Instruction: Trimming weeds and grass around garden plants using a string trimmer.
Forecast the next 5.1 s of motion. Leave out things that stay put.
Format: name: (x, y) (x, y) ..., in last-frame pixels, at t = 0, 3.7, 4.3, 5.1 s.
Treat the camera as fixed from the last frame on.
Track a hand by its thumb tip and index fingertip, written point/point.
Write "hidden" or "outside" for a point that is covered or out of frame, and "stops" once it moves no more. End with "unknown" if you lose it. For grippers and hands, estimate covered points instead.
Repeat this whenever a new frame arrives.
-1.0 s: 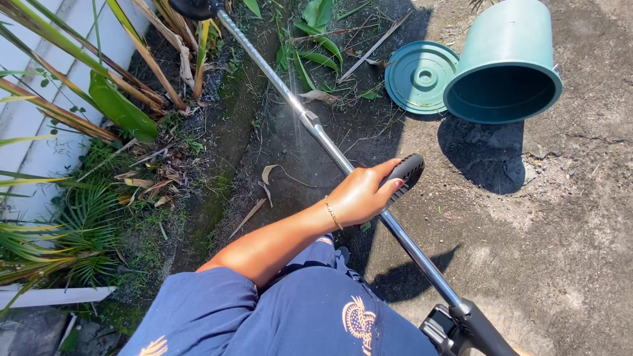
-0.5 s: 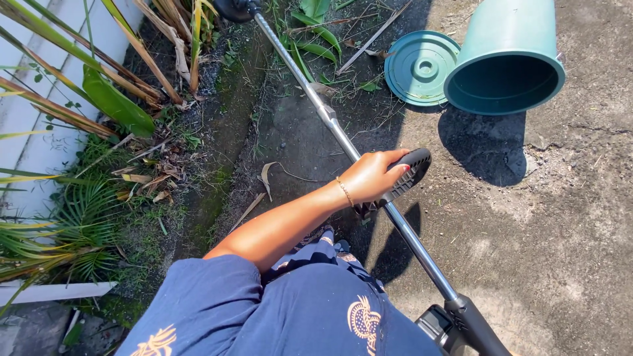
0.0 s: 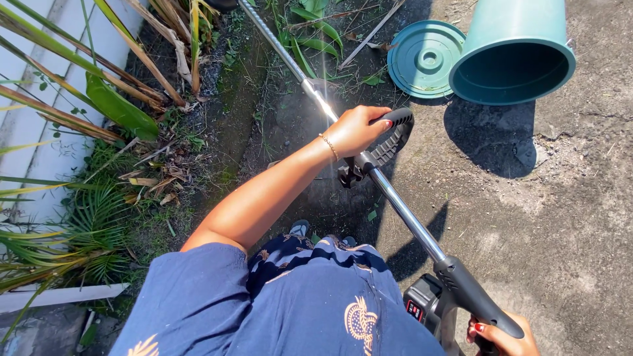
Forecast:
black and silver string trimmer: (361, 158) (408, 20) outside outside
left hand: (388, 125)/(391, 113) outside/(403, 19) outside outside

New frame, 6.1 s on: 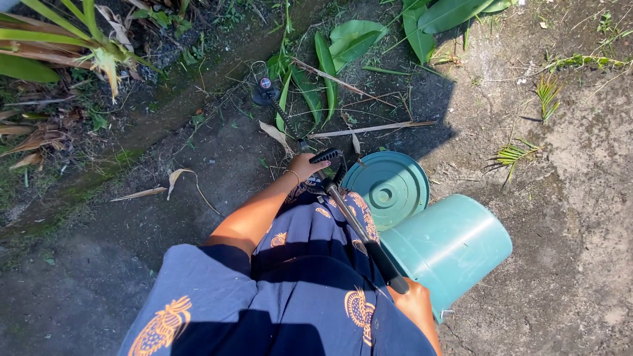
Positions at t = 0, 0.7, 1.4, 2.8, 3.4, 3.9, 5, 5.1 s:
black and silver string trimmer: (324, 180) (305, 170) (272, 194) (140, 182) (125, 214) (142, 236) (65, 299) (60, 306)
left hand: (329, 163)/(316, 168) (305, 145)/(292, 151) (285, 171)/(272, 171) (179, 157)/(172, 152) (162, 187)/(153, 184) (166, 208)/(156, 209) (99, 268)/(96, 263) (91, 275)/(89, 270)
right hand: (392, 286)/(397, 291) (354, 255)/(361, 257) (297, 302)/(306, 304) (61, 269)/(82, 291) (48, 320)/(73, 334) (88, 353)/(114, 355) outside outside

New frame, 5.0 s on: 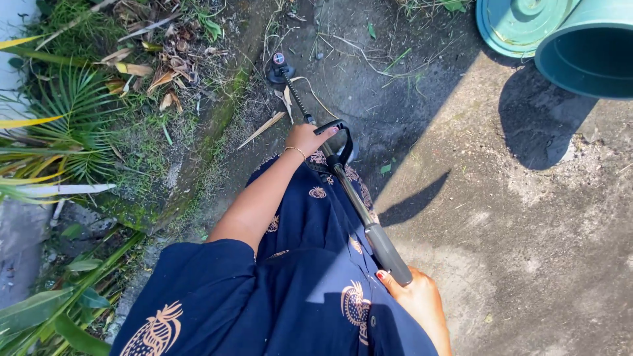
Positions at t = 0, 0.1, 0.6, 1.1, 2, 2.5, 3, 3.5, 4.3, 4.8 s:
black and silver string trimmer: (333, 162) (331, 173) (326, 220) (296, 237) (298, 123) (265, 141) (237, 173) (326, 99) (564, 20) outside
left hand: (338, 131)/(320, 141) (332, 143)/(315, 153) (312, 190)/(300, 201) (264, 222)/(267, 236) (275, 126)/(290, 140) (242, 157)/(260, 167) (214, 192)/(233, 200) (286, 104)/(296, 122) outside/(531, 13) outside
right hand: (382, 272)/(397, 277) (380, 283)/(394, 286) (397, 308)/(413, 302) (372, 287)/(390, 271) (408, 119)/(428, 93) (336, 122)/(343, 93) (296, 165)/(305, 147) (439, 111)/(466, 90) outside/(630, 152) (588, 76)/(588, 72)

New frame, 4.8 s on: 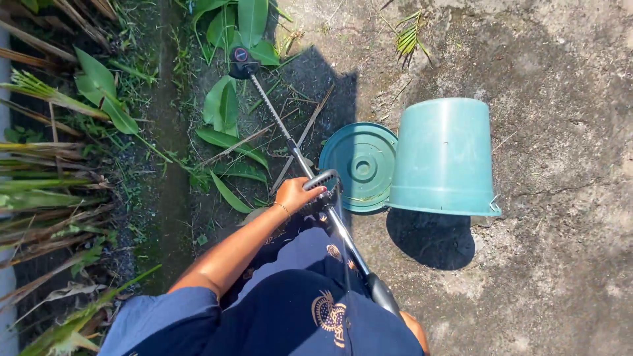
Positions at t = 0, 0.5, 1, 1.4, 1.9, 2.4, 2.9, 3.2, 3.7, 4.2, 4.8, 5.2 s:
black and silver string trimmer: (324, 202) (343, 39) outside outside outside outside outside outside outside outside outside outside
left hand: (324, 189)/(313, 189) (345, 2)/(330, 16) outside outside outside outside outside outside outside outside outside outside
right hand: (394, 325)/(396, 311) (425, 165)/(422, 159) (491, 45)/(481, 44) outside outside outside outside outside outside outside outside outside

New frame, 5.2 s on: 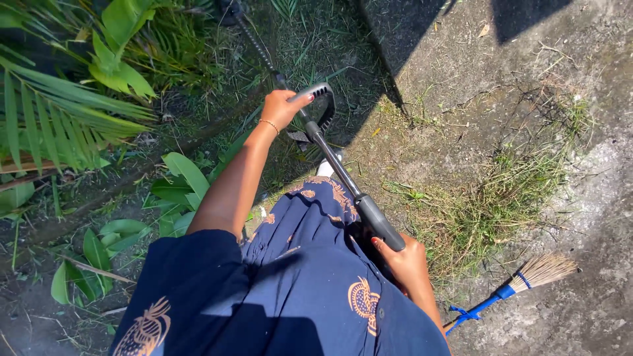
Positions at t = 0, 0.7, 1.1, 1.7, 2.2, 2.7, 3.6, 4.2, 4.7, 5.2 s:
black and silver string trimmer: (313, 130) (311, 79) (349, 69) (405, 49) (460, 106) (491, 81) outside outside outside outside
left hand: (310, 98)/(297, 106) (296, 58)/(288, 72) (333, 48)/(326, 61) (393, 28)/(372, 40) (445, 87)/(429, 99) (498, 52)/(482, 69) outside outside outside outside
right hand: (376, 240)/(387, 241) (386, 173)/(401, 175) (424, 175)/(442, 175) (461, 152)/(469, 150) (551, 216)/(554, 192) outside outside outside outside outside

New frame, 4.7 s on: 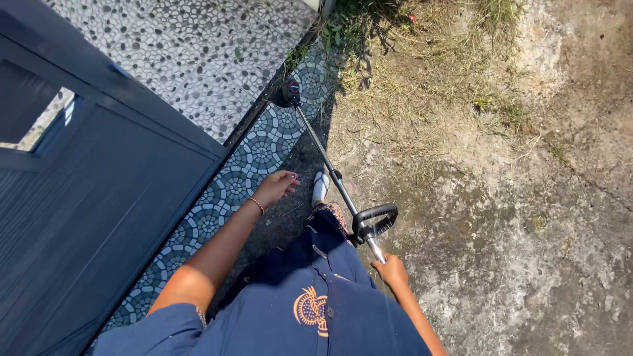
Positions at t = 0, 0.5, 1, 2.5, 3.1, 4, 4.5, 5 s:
black and silver string trimmer: (360, 222) (323, 77) outside outside outside outside outside outside
left hand: (293, 178)/(298, 178) (289, 39)/(285, 40) outside outside outside outside outside outside
right hand: (373, 264)/(381, 260) (346, 100)/(354, 102) outside outside outside outside outside outside

